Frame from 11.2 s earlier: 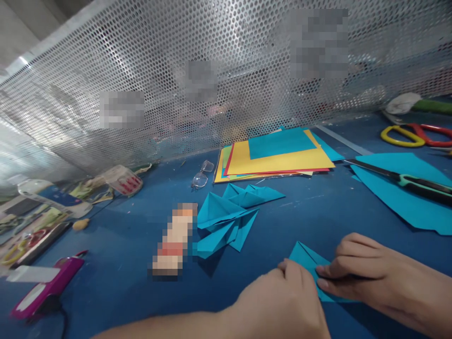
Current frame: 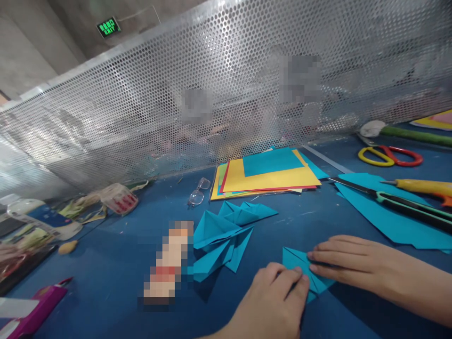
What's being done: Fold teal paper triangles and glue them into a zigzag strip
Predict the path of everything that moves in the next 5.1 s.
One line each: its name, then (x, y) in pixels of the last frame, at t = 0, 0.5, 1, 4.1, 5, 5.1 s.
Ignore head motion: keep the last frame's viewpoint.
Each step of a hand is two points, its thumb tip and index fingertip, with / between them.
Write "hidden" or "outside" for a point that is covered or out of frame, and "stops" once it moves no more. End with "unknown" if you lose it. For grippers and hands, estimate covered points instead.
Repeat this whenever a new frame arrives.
folded teal paper triangle: (214, 229) (214, 229) (214, 229) (287, 269) (293, 273) (293, 273)
folded teal paper triangle: (228, 252) (228, 252) (228, 252) (228, 252) (238, 293) (239, 257)
left hand: (295, 297)/(306, 275) (309, 299)/(307, 283) (309, 302)/(311, 289) (270, 250)/(261, 247) (234, 284)/(242, 290) (232, 252)/(242, 255)

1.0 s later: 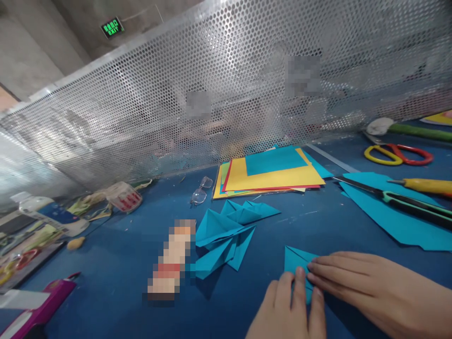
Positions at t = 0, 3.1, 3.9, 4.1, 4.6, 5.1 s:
folded teal paper triangle: (301, 268) hidden hidden hidden (360, 308) (355, 300)
folded teal paper triangle: (216, 228) (289, 268) (295, 272) (295, 272) (300, 276) (298, 280)
folded teal paper triangle: (230, 250) (230, 250) (240, 291) (241, 256) (230, 237) (230, 237)
left hand: (311, 302)/(313, 288) (272, 249)/(263, 246) (236, 282)/(244, 288) (234, 250)/(244, 254) (294, 298)/(293, 277) (292, 290)/(285, 285)

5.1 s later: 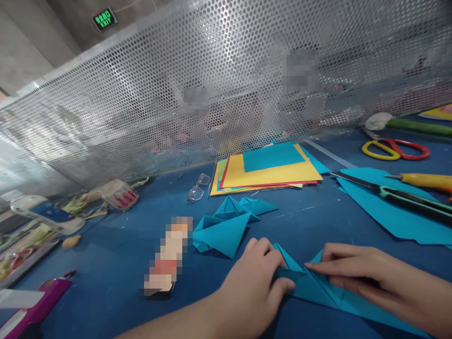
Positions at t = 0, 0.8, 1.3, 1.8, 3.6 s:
folded teal paper triangle: (350, 295) (347, 299) (349, 300) (330, 287) (327, 256)
left hand: (288, 286)/(280, 281) (282, 277)/(277, 271) (286, 276)/(278, 272) (308, 295)/(311, 296) (294, 320)/(291, 265)
right hand: (322, 275)/(298, 283) (324, 283)/(298, 279) (329, 280)/(296, 274) (322, 304)/(331, 309) (316, 250)/(305, 248)

